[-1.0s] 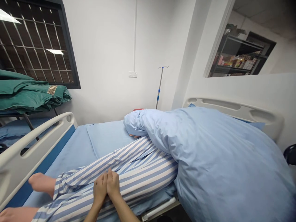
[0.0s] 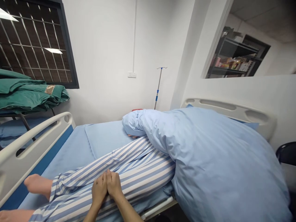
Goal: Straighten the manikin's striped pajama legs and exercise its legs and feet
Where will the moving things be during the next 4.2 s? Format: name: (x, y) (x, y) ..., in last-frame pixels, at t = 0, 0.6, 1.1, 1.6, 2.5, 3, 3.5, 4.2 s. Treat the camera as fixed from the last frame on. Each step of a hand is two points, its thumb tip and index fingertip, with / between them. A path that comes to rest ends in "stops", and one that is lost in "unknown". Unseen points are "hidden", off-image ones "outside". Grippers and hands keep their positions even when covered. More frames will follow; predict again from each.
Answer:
left hand: (105, 178)/(108, 176) (113, 162)/(113, 171) (110, 169)/(113, 177) (110, 171)/(113, 172) (113, 167)/(115, 175) (113, 169)/(117, 174) (116, 171)/(119, 174) (124, 164)/(126, 172)
right hand: (108, 170)/(104, 181) (115, 164)/(110, 175) (113, 165)/(109, 176) (114, 167)/(110, 177) (116, 166)/(111, 176) (115, 165)/(112, 175) (120, 168)/(117, 176) (128, 162)/(124, 172)

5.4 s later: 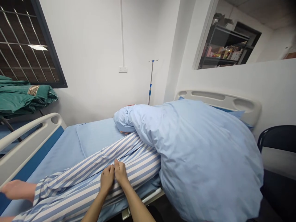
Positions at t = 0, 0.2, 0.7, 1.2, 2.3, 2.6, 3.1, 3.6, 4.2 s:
left hand: (113, 165)/(115, 172) (114, 161)/(114, 169) (113, 162)/(116, 168) (113, 163)/(116, 166) (119, 156)/(120, 163) (119, 159)/(121, 165) (119, 160)/(122, 163) (121, 159)/(124, 162) (124, 153)/(125, 161)
right hand: (116, 159)/(113, 170) (117, 158)/(114, 169) (116, 159)/(113, 169) (113, 158)/(113, 166) (121, 157)/(121, 167) (120, 158)/(117, 166) (117, 159)/(119, 166) (122, 157)/(120, 166) (127, 153)/(125, 163)

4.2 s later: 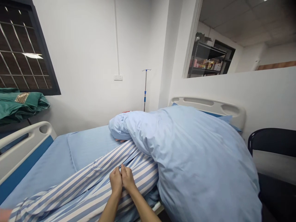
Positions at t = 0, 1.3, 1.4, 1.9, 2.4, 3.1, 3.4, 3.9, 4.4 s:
left hand: (119, 165)/(121, 173) (123, 164)/(126, 174) (124, 160)/(125, 172) (123, 164)/(127, 170) (124, 167)/(128, 169) (128, 162)/(131, 168) (128, 152)/(131, 161) (130, 162)/(135, 166) (121, 168)/(124, 179)
right hand: (122, 164)/(120, 177) (125, 161)/(126, 173) (127, 160)/(126, 172) (127, 161)/(126, 172) (124, 159)/(124, 169) (129, 158)/(128, 169) (135, 156)/(132, 165) (131, 155)/(133, 164) (135, 159)/(137, 166)

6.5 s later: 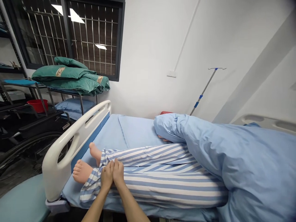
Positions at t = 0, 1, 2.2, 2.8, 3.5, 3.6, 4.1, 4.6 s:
right hand: (116, 158)/(111, 167) (130, 159)/(124, 168) (145, 159)/(142, 169) (146, 157)/(146, 167) (156, 158)/(155, 168) (158, 158)/(157, 167) (165, 156)/(166, 167) (177, 162)/(176, 173)

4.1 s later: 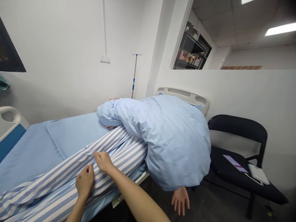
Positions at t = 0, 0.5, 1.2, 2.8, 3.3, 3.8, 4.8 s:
manikin's right leg in striped pajamas: (62, 169) (62, 169) (62, 169) (62, 169) (62, 169) (57, 139) (65, 144)
left hand: (92, 164)/(93, 172) (100, 158)/(100, 166) (111, 153)/(114, 156) unknown
right hand: (96, 151)/(99, 161) (111, 149)/(112, 158) (114, 144)/(117, 152) (23, 208)/(24, 189) (16, 210)/(23, 188) unknown

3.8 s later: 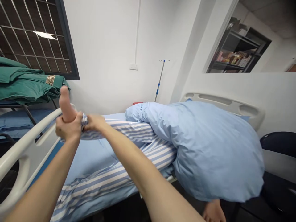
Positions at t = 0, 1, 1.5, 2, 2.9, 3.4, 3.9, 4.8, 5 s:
manikin's right leg in striped pajamas: (116, 128) (124, 132) (114, 150) (114, 152) (134, 114) (121, 139) (114, 152) (133, 126) (141, 119)
left hand: (83, 113)/(68, 117) (87, 111)/(70, 110) (72, 164)/(67, 168) unknown

